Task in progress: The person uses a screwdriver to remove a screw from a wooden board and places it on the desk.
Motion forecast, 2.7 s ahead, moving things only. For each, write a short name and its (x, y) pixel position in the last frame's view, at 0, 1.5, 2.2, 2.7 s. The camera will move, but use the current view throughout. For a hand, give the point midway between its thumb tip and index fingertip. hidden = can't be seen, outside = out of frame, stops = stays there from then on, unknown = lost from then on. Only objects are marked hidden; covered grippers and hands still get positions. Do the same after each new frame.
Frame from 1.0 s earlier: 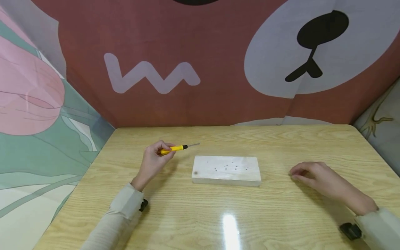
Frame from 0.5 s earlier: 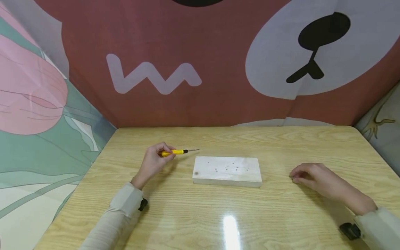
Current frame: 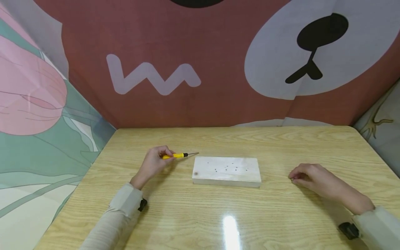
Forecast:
left hand: (175, 160) (177, 165) (178, 160) (178, 145)
right hand: (292, 182) (293, 182) (294, 177) (294, 157)

